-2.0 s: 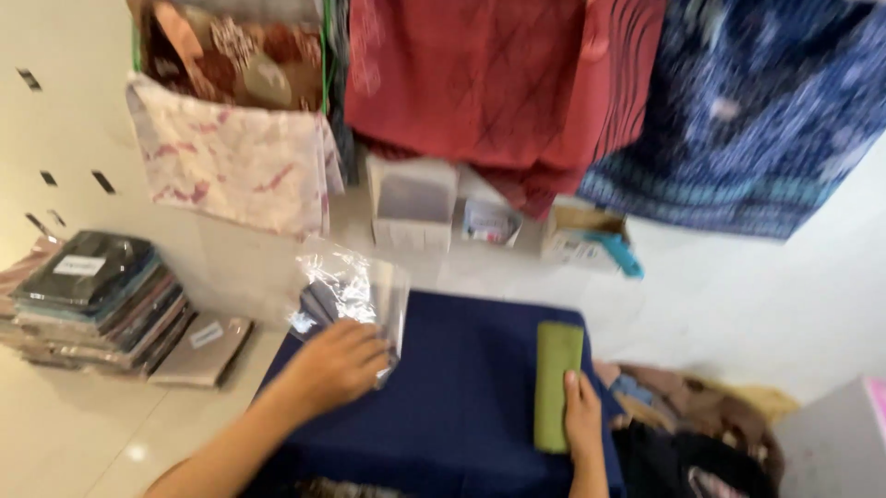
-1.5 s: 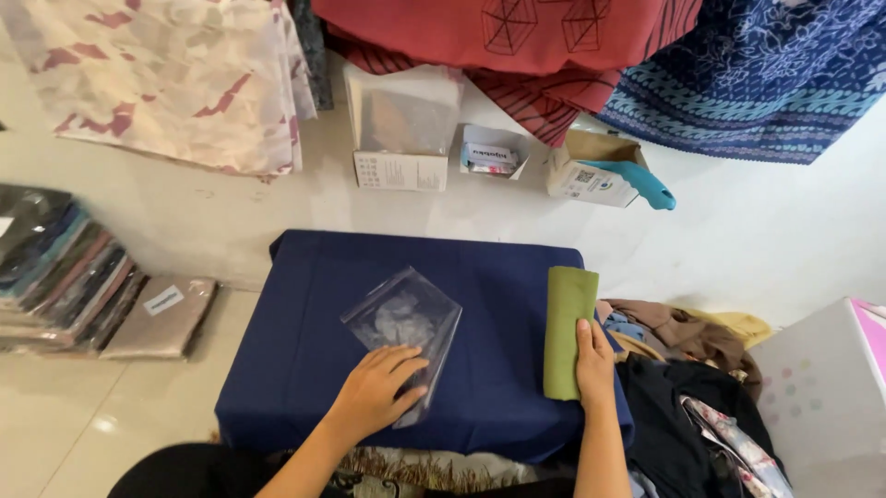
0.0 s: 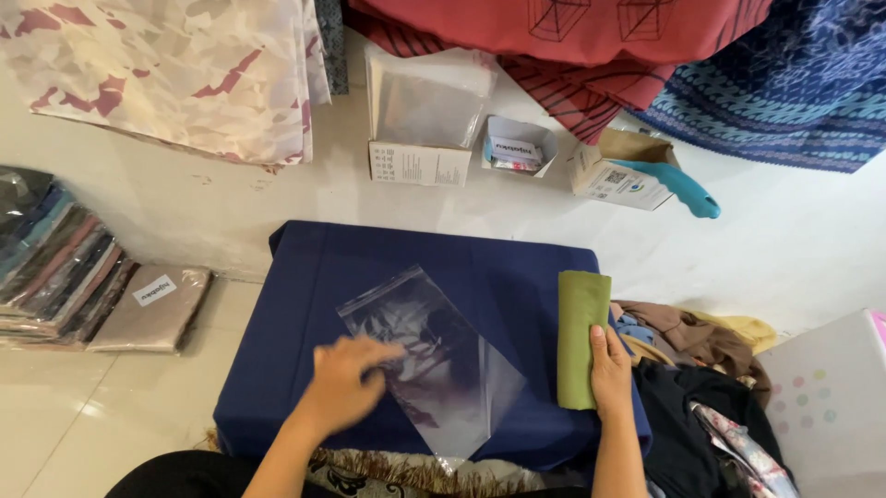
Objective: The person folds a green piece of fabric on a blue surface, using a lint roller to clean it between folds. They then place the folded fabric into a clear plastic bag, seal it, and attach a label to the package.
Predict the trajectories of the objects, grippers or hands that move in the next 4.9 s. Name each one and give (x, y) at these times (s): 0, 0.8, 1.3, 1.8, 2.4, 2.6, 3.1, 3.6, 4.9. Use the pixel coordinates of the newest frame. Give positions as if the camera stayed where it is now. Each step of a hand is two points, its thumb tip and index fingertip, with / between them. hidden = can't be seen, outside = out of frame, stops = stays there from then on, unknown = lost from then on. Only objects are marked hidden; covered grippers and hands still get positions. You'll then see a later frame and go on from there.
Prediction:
folded olive green fabric: (580, 339) (577, 337) (576, 340) (574, 339) (578, 337) (578, 338) (580, 339) (580, 341) (498, 384)
clear plastic bag: (435, 364) (430, 359) (334, 316) (373, 301) (387, 320) (386, 315) (388, 308) (364, 328) (367, 344)
left hand: (374, 379)/(403, 356) (374, 324)/(373, 323) (282, 275)/(279, 268) (439, 379)/(475, 373) (439, 374)/(462, 359) (431, 364)/(452, 356) (358, 312)/(387, 256) (470, 340)/(495, 347) (429, 355)/(431, 352)
right hand: (597, 329)/(586, 325) (595, 329)/(587, 319) (595, 335)/(588, 325) (591, 333)/(585, 322) (595, 327)/(585, 320) (595, 328)/(585, 322) (597, 327)/(587, 320) (597, 331)/(590, 315) (498, 386)/(491, 354)

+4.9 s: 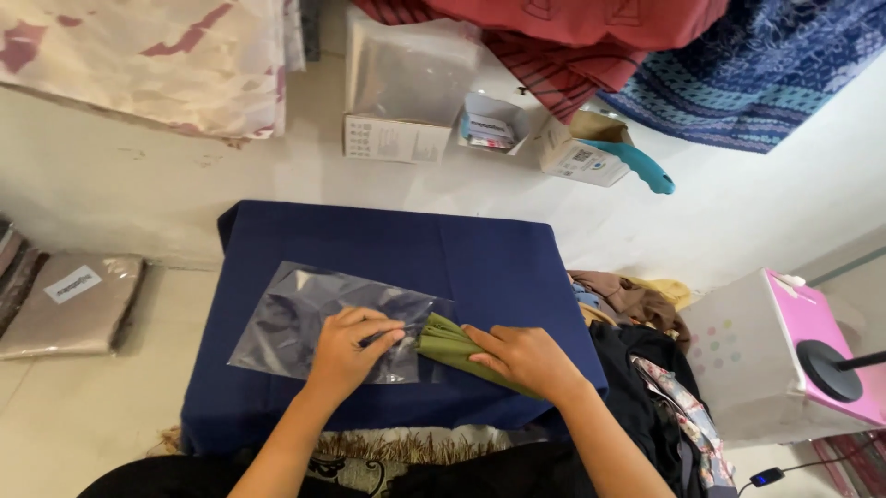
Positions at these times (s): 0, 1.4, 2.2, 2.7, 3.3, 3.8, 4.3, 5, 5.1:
folded olive green fabric: (471, 354) (430, 336) (428, 335) (433, 341) stops
clear plastic bag: (336, 326) (339, 323) (352, 317) stops
left hand: (401, 333)/(403, 329) (392, 335)/(392, 309) (390, 326)/(393, 295) (392, 325)/(386, 290) (395, 324)/(389, 291) (395, 323)/(390, 292) (395, 323)/(392, 291) (421, 340)/(414, 308) (421, 340)/(413, 307)
right hand: (471, 357)/(462, 327) (431, 345)/(429, 297) (444, 382)/(429, 359) (435, 347)/(428, 330) (421, 347)/(423, 336) (407, 340)/(405, 304) (404, 342)/(405, 293) (454, 388)/(458, 335) (452, 387)/(455, 334)

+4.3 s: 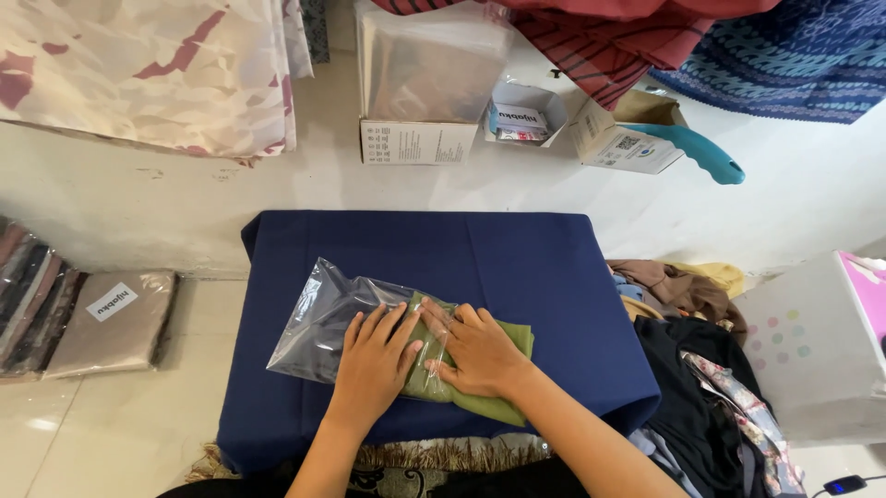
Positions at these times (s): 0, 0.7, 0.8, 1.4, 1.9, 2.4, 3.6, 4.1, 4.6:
folded olive green fabric: (464, 358) (464, 360) (462, 357) (453, 353) (451, 350) (416, 345) (340, 329) (360, 334) (395, 342)
clear plastic bag: (367, 332) (370, 337) (368, 336) (359, 334) (359, 335) (352, 331) (355, 335) (380, 337) (419, 337)
left hand: (419, 343)/(415, 307) (448, 360)/(440, 325) (447, 361)/(438, 324) (447, 358)/(436, 320) (443, 356)/(435, 317) (437, 355)/(429, 315) (431, 350)/(428, 310) (412, 342)/(435, 304) (391, 332)/(378, 299)
right hand: (429, 361)/(430, 307) (484, 410)/(487, 352) (483, 409)/(485, 351) (523, 350)/(540, 330) (498, 359)/(514, 335) (470, 358)/(467, 328) (419, 347)/(410, 342) (435, 335)/(428, 323) (509, 307)/(498, 297)

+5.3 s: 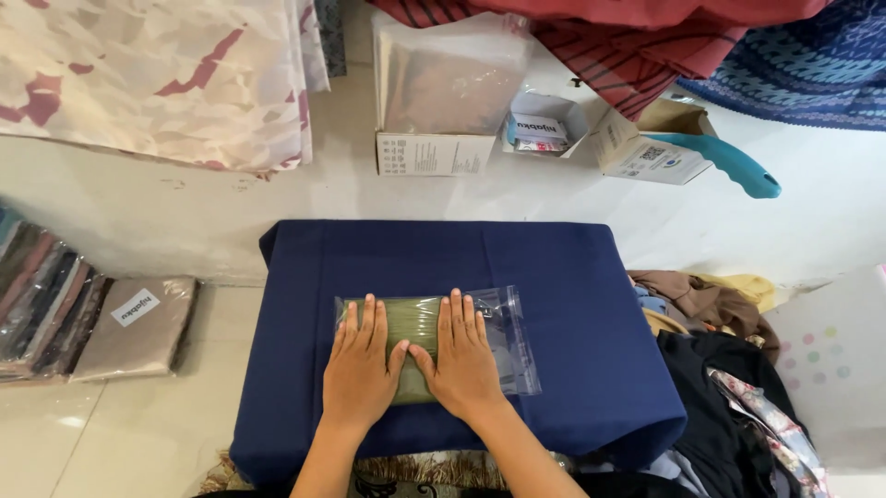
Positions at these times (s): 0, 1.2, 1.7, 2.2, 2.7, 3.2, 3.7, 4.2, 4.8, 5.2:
folded olive green fabric: (408, 349) (408, 349) (488, 315) (399, 373) (445, 352) (448, 374) stops
clear plastic bag: (432, 346) (424, 345) (505, 312) (404, 365) (463, 354) (472, 375) stops
white hijabku label: hidden hidden hidden hidden hidden hidden hidden hidden (541, 137) (595, 157)
white hijabku label: (539, 129) (539, 129) (539, 129) (539, 129) (539, 129) (539, 129) (539, 129) (539, 129) (538, 135) (591, 154)
left hand: (404, 343)/(375, 306) (470, 298)/(466, 298) (470, 259)/(467, 245) (343, 307)/(328, 296) (533, 435)/(539, 424) (440, 337)/(430, 299) (437, 348)/(416, 310) (374, 343)/(361, 305) (276, 324)/(272, 301) (293, 324)/(290, 300)
right hand: (413, 348)/(448, 301) (560, 369)/(564, 347) (582, 334)/(576, 329) (482, 273)/(479, 273) (535, 311)/(530, 304) (479, 337)/(493, 301) (458, 351)/(489, 307) (528, 246)/(528, 235) (556, 148)/(555, 138) (600, 173)/(621, 170)

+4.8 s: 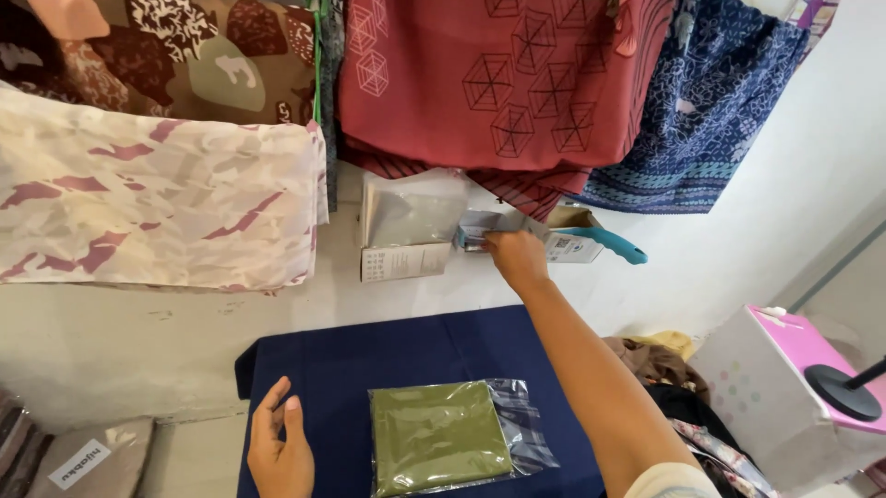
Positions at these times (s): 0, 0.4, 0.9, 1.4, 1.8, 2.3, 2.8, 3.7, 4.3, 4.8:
white hijabku label: (480, 238) (518, 245) (525, 401) (555, 394) (576, 385) (574, 382) (566, 383) (566, 382) (563, 385) (540, 405)
white hijabku label: (478, 237) (515, 244) (500, 275) (485, 306) (473, 212) (464, 215) (470, 229) (481, 232) (489, 234) (489, 234)
left hand: (293, 405)/(286, 388) (308, 404)/(302, 385) (429, 423)/(434, 415) (461, 313)/(454, 316) (452, 221)/(454, 221) (441, 199)/(433, 201) (446, 211)/(444, 213) (474, 241)/(470, 242) (500, 398)/(491, 381) (501, 429)/(496, 424)
right hand: (492, 244)/(490, 237) (523, 254)/(535, 251) (523, 397)/(527, 398) (559, 399)/(565, 394) (574, 396)/(578, 392) (573, 393)/(576, 389) (568, 393)/(568, 393) (571, 393)/(570, 387) (574, 387)/(567, 377) (546, 403)/(539, 395)

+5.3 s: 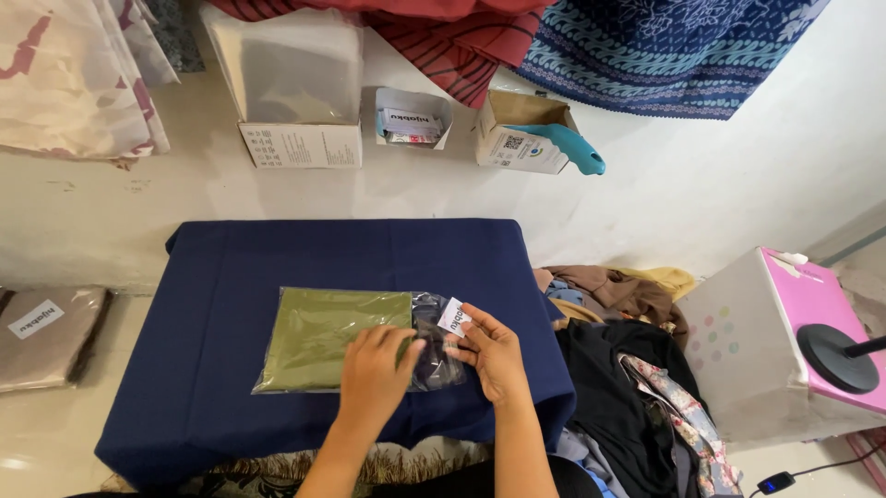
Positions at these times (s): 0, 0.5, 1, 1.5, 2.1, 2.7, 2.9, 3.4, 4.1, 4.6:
clear plastic bag: (363, 340) (355, 341) (356, 340) (354, 338) (346, 332) (362, 335) stops
white hijabku label: (455, 318) (451, 322) (437, 320) (443, 320) (402, 337) (392, 341) (391, 339) (389, 339) (368, 338) (369, 340)
left hand: (421, 344)/(412, 332) (427, 341)/(426, 343) (421, 333)/(421, 332) (434, 342)/(430, 337) (400, 342)/(403, 319) (337, 353)/(326, 315) (339, 353)/(325, 315) stops
right hand: (468, 324)/(463, 308) (461, 327)/(456, 310) (440, 326)/(437, 309) (447, 330)/(445, 312) (418, 337)/(415, 327) (406, 335)/(410, 331) (410, 338)/(414, 339) (407, 351)/(408, 343) (392, 344)/(392, 342) (399, 352)/(395, 338)

